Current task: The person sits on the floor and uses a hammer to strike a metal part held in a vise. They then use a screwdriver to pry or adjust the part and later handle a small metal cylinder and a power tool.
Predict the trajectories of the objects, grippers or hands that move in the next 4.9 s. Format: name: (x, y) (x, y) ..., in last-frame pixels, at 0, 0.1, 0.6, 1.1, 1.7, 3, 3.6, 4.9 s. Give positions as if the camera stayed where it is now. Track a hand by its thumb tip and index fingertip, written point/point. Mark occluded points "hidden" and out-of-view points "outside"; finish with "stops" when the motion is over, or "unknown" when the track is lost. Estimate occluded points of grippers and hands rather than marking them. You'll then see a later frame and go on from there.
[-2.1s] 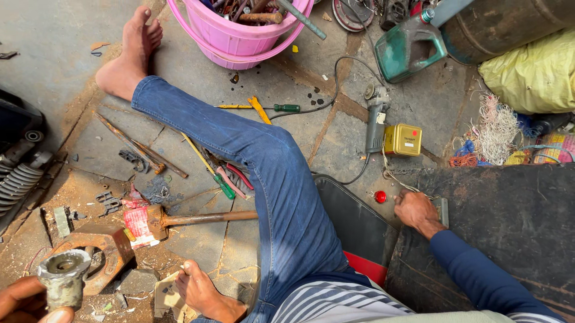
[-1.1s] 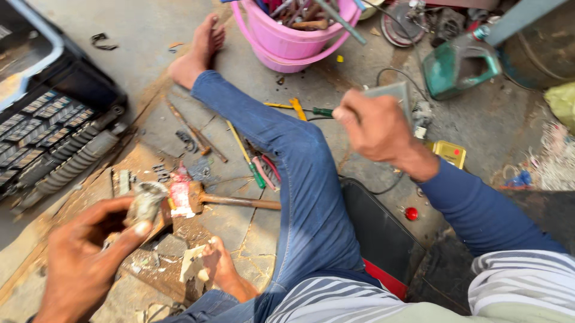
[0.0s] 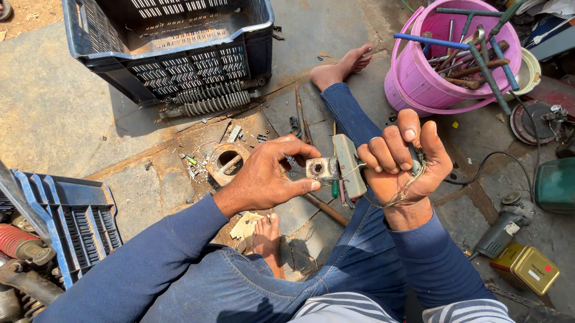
small metal cylinder part: (321, 169) (321, 168) (314, 169) (319, 181) (323, 163) (184, 3) hidden hidden
grey block magnet with handle and string: (350, 166) (351, 166) (349, 166) (344, 165) (356, 146) (455, 207) (520, 291) outside
left hand: (316, 187)/(317, 159) (317, 187)/(316, 159) (315, 184)/(313, 155) (317, 199)/(321, 169) (310, 175)/(318, 143) (263, 93)/(243, 81) (241, 152)/(243, 138) unknown
right hand: (440, 122)/(416, 144) (439, 124)/(414, 145) (411, 148)/(392, 156) (413, 132)/(394, 147) (453, 105)/(414, 120) (521, 177)/(490, 193) (526, 234)/(524, 248) (449, 290)/(456, 304)

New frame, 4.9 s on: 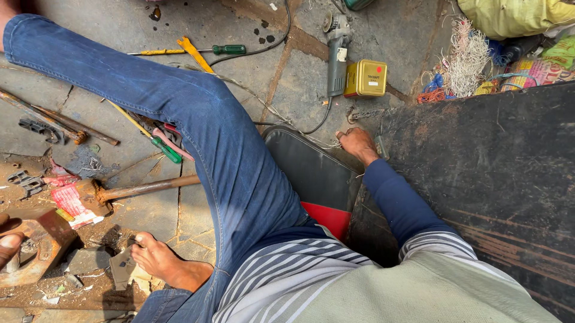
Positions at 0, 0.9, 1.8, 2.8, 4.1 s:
grey block magnet with handle and string: (380, 148) (380, 146) (381, 154) (373, 159) (373, 145)
right hand: (336, 133)/(347, 137) (340, 138)/(347, 133) (348, 143)/(353, 139) (338, 141)/(346, 141) (333, 142)/(342, 133)

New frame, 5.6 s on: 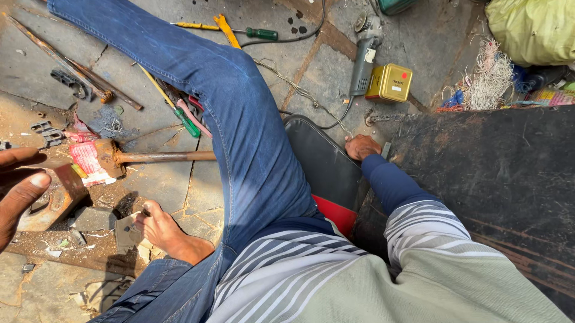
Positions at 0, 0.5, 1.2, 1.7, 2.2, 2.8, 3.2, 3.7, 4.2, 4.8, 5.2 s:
grey block magnet with handle and string: (385, 151) (386, 166) (371, 168) (359, 171) (349, 178) (351, 175) (352, 175) (356, 164) (358, 164) (358, 164) (371, 163)
right hand: (345, 136)/(354, 143) (350, 140)/(355, 144) (340, 138)/(344, 142) (324, 150)/(328, 153) (317, 146)/(321, 148) (317, 145)/(322, 147) (317, 145)/(323, 145) (318, 142)/(324, 142) (322, 138)/(328, 137) (323, 136)/(330, 133) (350, 127)/(353, 127)

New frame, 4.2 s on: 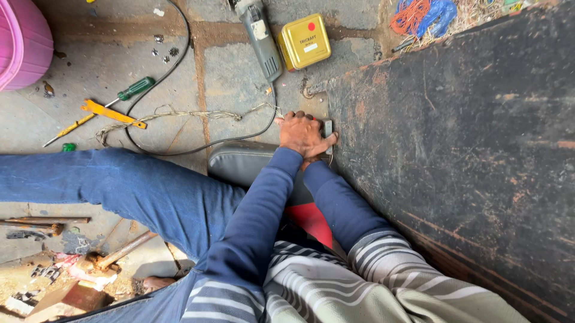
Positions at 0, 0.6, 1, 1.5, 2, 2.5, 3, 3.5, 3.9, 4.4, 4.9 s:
grey block magnet with handle and string: (328, 136) (329, 135) (340, 130) (328, 140) (337, 133) (337, 135) (341, 138) (351, 153) (355, 152) (370, 200) (181, 217)
left hand: (337, 140)/(315, 132) (332, 151)/(317, 118) (292, 138)/(283, 108) (315, 148)/(319, 115) (331, 157)/(321, 137) (329, 135)/(324, 135) (333, 141)/(332, 137) (338, 160)/(337, 155) (345, 165)/(342, 160) (361, 211)/(354, 211) (226, 241)/(226, 245)
right hand: (280, 129)/(287, 122) (280, 127)/(287, 118) (299, 105)/(303, 101) (263, 45)/(268, 32) (276, 32)/(279, 19) (295, 106)/(297, 106) (292, 95)/(292, 90) (290, 88)/(290, 83) (286, 65)/(287, 58) (289, 53)/(289, 46) (282, 48)/(282, 39)

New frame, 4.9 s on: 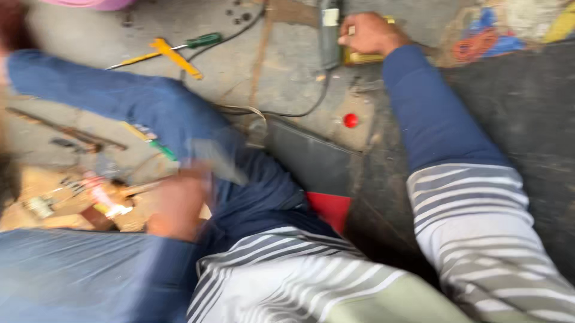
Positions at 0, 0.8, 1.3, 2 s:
grey block magnet with handle and string: (216, 161) (118, 127) (216, 104) (304, 91)
left hand: (248, 199)/(245, 203) (135, 166)/(121, 151) (182, 125)/(168, 85) (269, 92)/(262, 61)
right hand: (341, 43)/(343, 35) (145, 183)/(124, 73) (234, 134)/(203, 72) (297, 100)/(303, 68)

